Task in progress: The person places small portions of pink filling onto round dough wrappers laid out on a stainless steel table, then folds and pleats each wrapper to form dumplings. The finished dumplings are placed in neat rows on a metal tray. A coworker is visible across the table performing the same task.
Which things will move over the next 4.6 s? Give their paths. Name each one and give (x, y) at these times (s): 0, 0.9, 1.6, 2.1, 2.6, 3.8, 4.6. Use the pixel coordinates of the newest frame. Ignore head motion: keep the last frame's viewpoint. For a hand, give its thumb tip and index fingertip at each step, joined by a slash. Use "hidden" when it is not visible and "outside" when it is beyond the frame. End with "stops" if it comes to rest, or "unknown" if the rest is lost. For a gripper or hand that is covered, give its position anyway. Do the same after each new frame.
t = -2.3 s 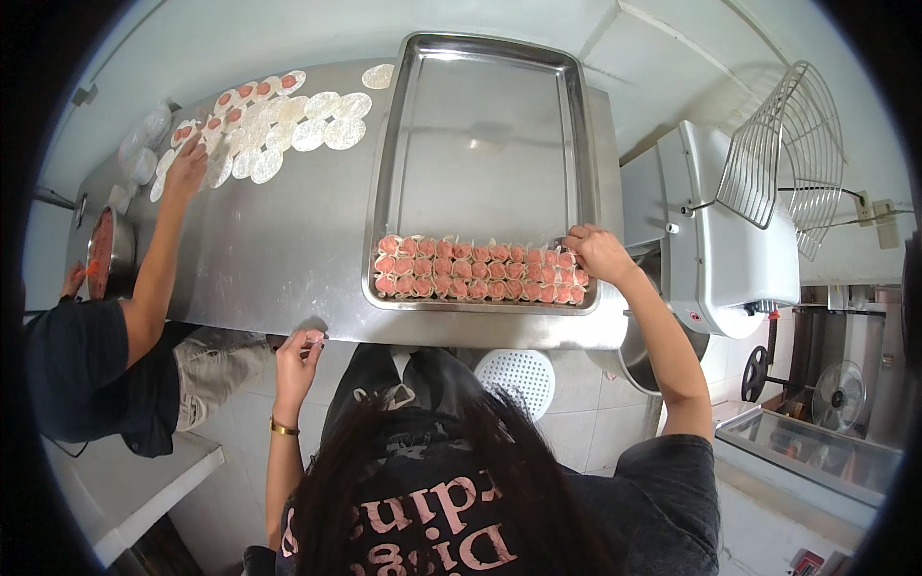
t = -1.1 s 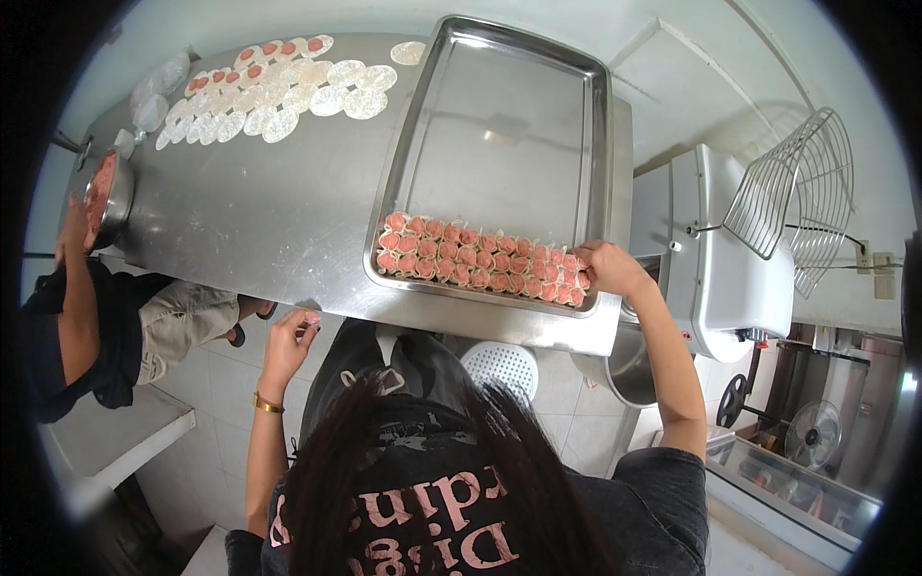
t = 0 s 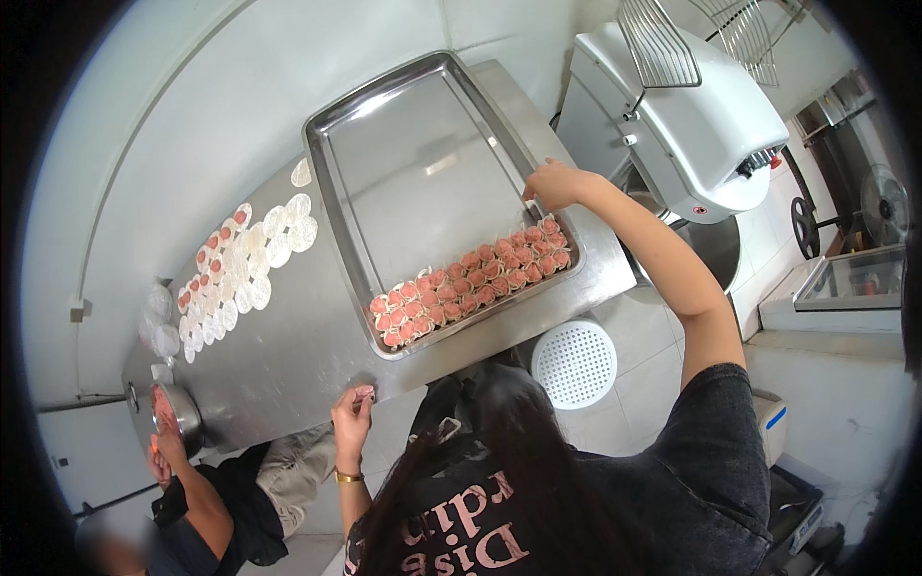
left hand: (367, 396)/(367, 387) (538, 210)/(531, 220) (523, 201)/(523, 198) (342, 313)/(350, 301) (354, 407)/(360, 399) (364, 375)/(369, 362) (302, 189)/(299, 195)
right hand: (553, 198)/(527, 197) (649, 308)/(637, 290) (630, 249)/(615, 234) (569, 219)/(550, 217) (565, 216)/(558, 219) (544, 215)/(543, 214) (635, 318)/(621, 295)

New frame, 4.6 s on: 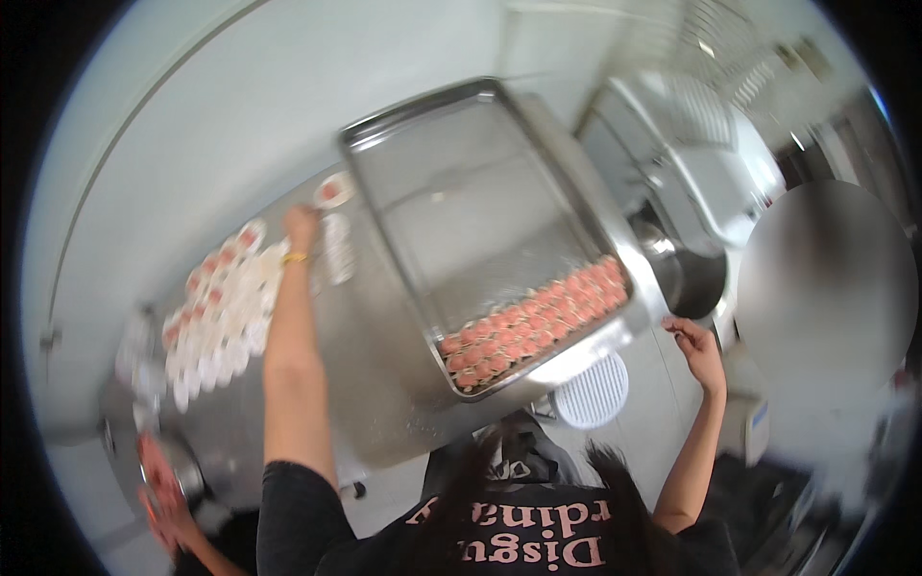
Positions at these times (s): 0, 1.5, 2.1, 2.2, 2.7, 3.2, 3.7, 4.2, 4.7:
round dumpling wrapper with pink filling: (333, 190) (380, 418) (378, 438) (378, 438) (378, 437) (381, 434) stops
left hand: (319, 210)/(313, 216) (351, 426)/(353, 405) (356, 449)/(359, 432) (356, 448)/(359, 430) (353, 445)/(358, 427) (356, 441)/(357, 426) (362, 440)/(363, 424) stops
right hand: (679, 341)/(666, 323) (483, 312)/(460, 303) (497, 299)/(476, 301) (489, 298)/(465, 298) (475, 300)/(454, 299) (532, 288)/(510, 291) (521, 289)/(497, 291) (496, 296)/(476, 295) (560, 268)/(537, 268)

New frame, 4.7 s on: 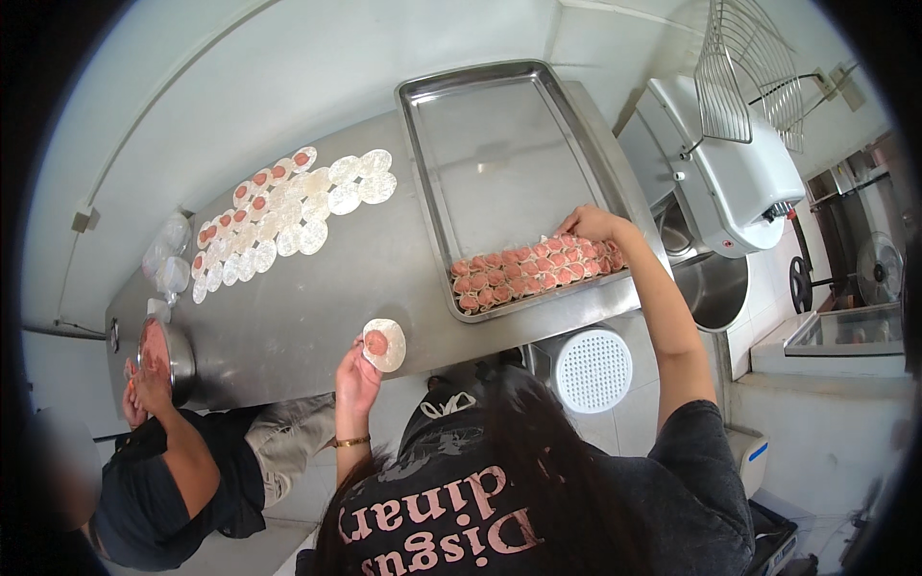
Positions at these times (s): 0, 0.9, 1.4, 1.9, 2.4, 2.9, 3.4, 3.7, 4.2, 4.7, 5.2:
round dumpling wrapper with pink filling: (382, 344) (370, 315) (400, 330) (394, 329) (404, 330) (416, 332) (415, 335) (410, 336) stops
left hand: (357, 347)/(364, 334) (344, 322)/(354, 304) (386, 338)/(392, 323) (386, 337)/(387, 333) (405, 342)/(399, 336) (419, 342)/(406, 332) (421, 343)/(409, 338) (419, 346)/(407, 339) (415, 342)/(406, 331) stops
right hand: (577, 232)/(557, 230) (400, 306)/(390, 308) (417, 319)/(413, 317) (410, 321)/(409, 317) (421, 337)/(415, 322) (434, 329)/(423, 317) (434, 329)/(421, 321) (428, 333)/(414, 325) (430, 335)/(418, 327) (425, 332)/(414, 320) (421, 333)/(410, 323)

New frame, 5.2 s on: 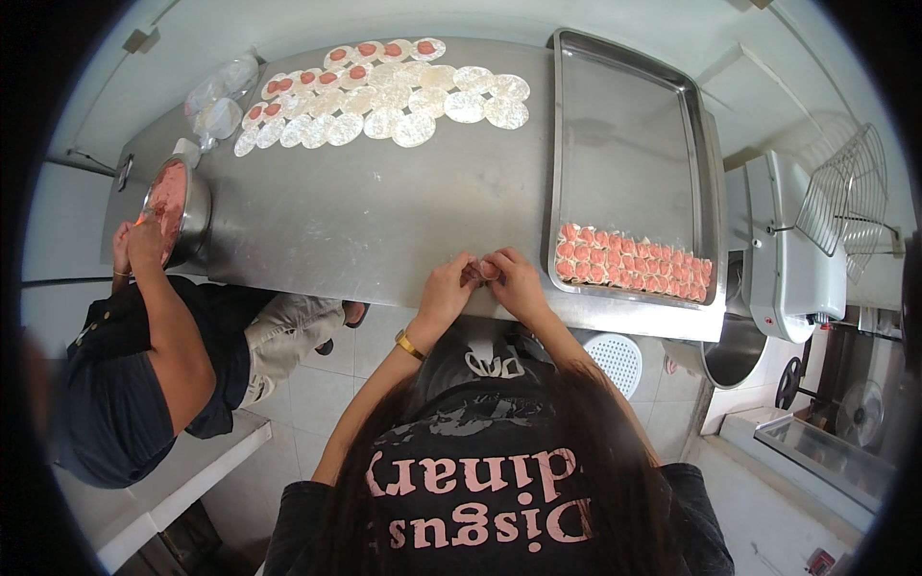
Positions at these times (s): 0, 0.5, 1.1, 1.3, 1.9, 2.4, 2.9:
round dumpling wrapper with pink filling: (486, 269) (577, 198) (569, 219) stops
left hand: (477, 278)/(475, 263) (457, 270)/(454, 263) (458, 271)/(455, 265) (457, 271)/(454, 265) (455, 271)/(452, 264) stops
right hand: (493, 276)/(487, 262) (575, 206)/(572, 189) (582, 221)/(565, 211) (583, 218)/(568, 206) (586, 271)/(575, 252) (590, 301)/(586, 276) (613, 302)/(614, 279)

